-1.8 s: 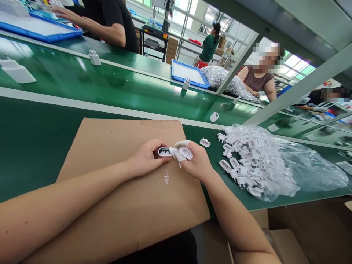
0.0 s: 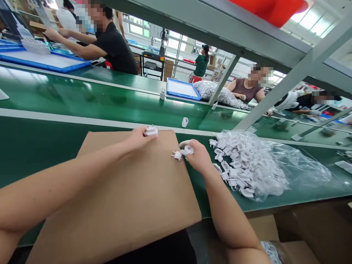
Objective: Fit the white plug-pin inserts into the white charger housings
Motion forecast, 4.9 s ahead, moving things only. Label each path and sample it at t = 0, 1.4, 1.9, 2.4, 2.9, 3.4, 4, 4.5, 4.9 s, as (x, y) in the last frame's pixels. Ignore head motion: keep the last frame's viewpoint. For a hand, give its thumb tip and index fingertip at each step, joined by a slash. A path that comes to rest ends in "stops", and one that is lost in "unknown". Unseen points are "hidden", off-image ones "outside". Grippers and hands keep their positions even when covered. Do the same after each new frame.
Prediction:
white charger housing: (151, 132) (80, 102) stops
white charger housing: (185, 122) (164, 133) (159, 156) (158, 157) (158, 158) (159, 158) (157, 152) (155, 153) (150, 142)
handful of white plug-pin inserts: (183, 153) (179, 145) (172, 153) (169, 156) (169, 157) (170, 158) (179, 155) (183, 153) (193, 149)
left hand: (158, 136)/(154, 135) (170, 138)/(166, 134) (164, 162)/(162, 154) (164, 161)/(164, 154) (163, 161)/(164, 152) (163, 161)/(162, 155) (159, 153)/(161, 153) (157, 152)/(155, 152) (158, 140)/(152, 139)
right hand: (184, 151)/(180, 146) (178, 144)/(176, 141) (166, 152)/(166, 149) (164, 156)/(162, 152) (167, 158)/(162, 153) (163, 158)/(164, 152) (166, 158)/(166, 146) (175, 156)/(174, 147) (198, 152)/(194, 149)

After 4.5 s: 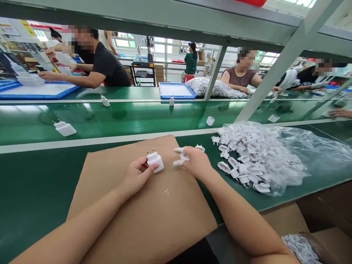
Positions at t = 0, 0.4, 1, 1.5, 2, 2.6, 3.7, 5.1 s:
white charger housing: (156, 163) (149, 152) (133, 136) (122, 125) stops
white charger housing: (210, 120) (210, 120) (210, 120) (210, 120) (199, 120) (159, 165) (148, 165) (145, 168)
handful of white plug-pin inserts: (184, 157) (195, 150) (184, 149) (178, 155) (175, 158) (179, 156) (178, 159) (174, 160)
white plug-pin insert: (200, 148) (193, 150) hidden hidden hidden hidden hidden hidden
left hand: (157, 162)/(156, 161) (156, 149)/(151, 148) unknown
right hand: (177, 162)/(175, 152) (201, 153)/(196, 149) (186, 153)/(179, 145) (181, 159)/(174, 151) (181, 161)/(174, 155) (173, 158)/(171, 151) (175, 160)/(173, 155) (170, 158)/(168, 148)

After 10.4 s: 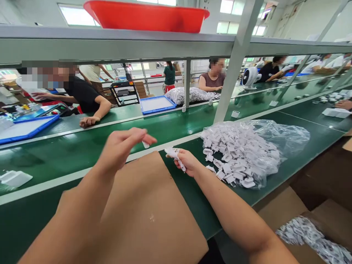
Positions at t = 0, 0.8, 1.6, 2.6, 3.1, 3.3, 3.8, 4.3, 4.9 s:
white charger housing: (146, 144) (139, 161) (138, 190) (117, 203) (126, 198) (129, 198) (129, 168) (101, 169) (29, 172)
handful of white plug-pin inserts: (175, 156) (164, 170) (168, 177) (149, 186) (153, 185) (153, 185) (160, 174) (158, 185) (160, 180)
left hand: (150, 129)/(150, 136) (145, 162)/(144, 160) (149, 191)/(149, 184) (150, 192)/(148, 188) (153, 191)/(146, 184) (154, 191)/(144, 187) (142, 167)/(141, 167) unknown
right hand: (171, 156)/(169, 154) (164, 176)/(165, 178) (168, 180)/(162, 174) (153, 186)/(140, 185) (157, 185)/(150, 186) (158, 186)/(147, 185) (150, 179)/(154, 168) (161, 189)/(156, 178) (162, 186)/(153, 173)

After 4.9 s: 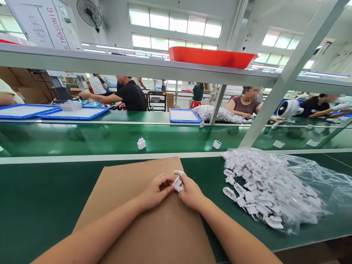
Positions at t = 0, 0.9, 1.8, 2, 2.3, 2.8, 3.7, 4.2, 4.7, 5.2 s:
handful of white plug-pin inserts: (178, 184) (175, 182) (174, 184) (175, 185) (182, 174) (235, 177) (194, 170) (179, 178) (186, 177) (176, 178)
white plug-pin insert: hidden hidden hidden hidden hidden hidden hidden (160, 167) (159, 166) (155, 173)
left hand: (175, 186)/(176, 185) (171, 185)/(170, 188) (169, 187)/(168, 190) (169, 186)/(169, 189) (171, 184)/(169, 187) (170, 186)/(169, 188) (169, 183)/(170, 179) (161, 169)/(162, 166) (162, 168)/(163, 167) (161, 177)/(160, 169)
right hand: (179, 190)/(174, 175) (173, 184)/(170, 177) (172, 187)/(168, 180) (172, 186)/(169, 177) (179, 177)/(179, 165) (235, 179)/(231, 173) (191, 168)/(192, 170) (173, 172)/(176, 173) (180, 165)/(180, 169) (173, 182)/(171, 178)

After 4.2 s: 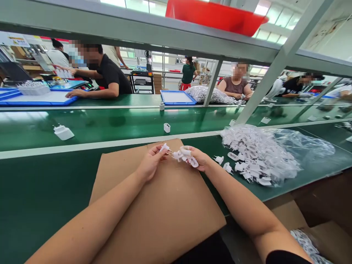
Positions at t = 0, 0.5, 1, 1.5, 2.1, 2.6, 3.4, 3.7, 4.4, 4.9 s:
white charger housing: (167, 128) (167, 128) (167, 128) (167, 128) (183, 161) (167, 171) (158, 175) (162, 174) (146, 132) (136, 132)
handful of white plug-pin inserts: (185, 156) (191, 155) (182, 157) (179, 173) (192, 156) (182, 168) (176, 172) (176, 172) (189, 161) (186, 159)
white plug-pin insert: (164, 148) (163, 147) (160, 155) (157, 163) stops
left hand: (168, 149)/(167, 147) (168, 149)/(168, 148) (168, 157)/(165, 150) (146, 134)/(151, 124) (174, 163)/(172, 158) (178, 177)/(175, 173) (176, 177)/(175, 167) (175, 177)/(172, 167) (147, 134)/(143, 134) (151, 142)/(146, 138)
right hand: (179, 151)/(181, 153) (185, 144)/(184, 148) (181, 160)/(177, 157) (182, 177)/(176, 171) (188, 156)/(182, 151) (181, 169)/(174, 164) (180, 171)/(173, 170) (182, 172)/(180, 176) (185, 152)/(182, 149) (183, 159)/(181, 151)

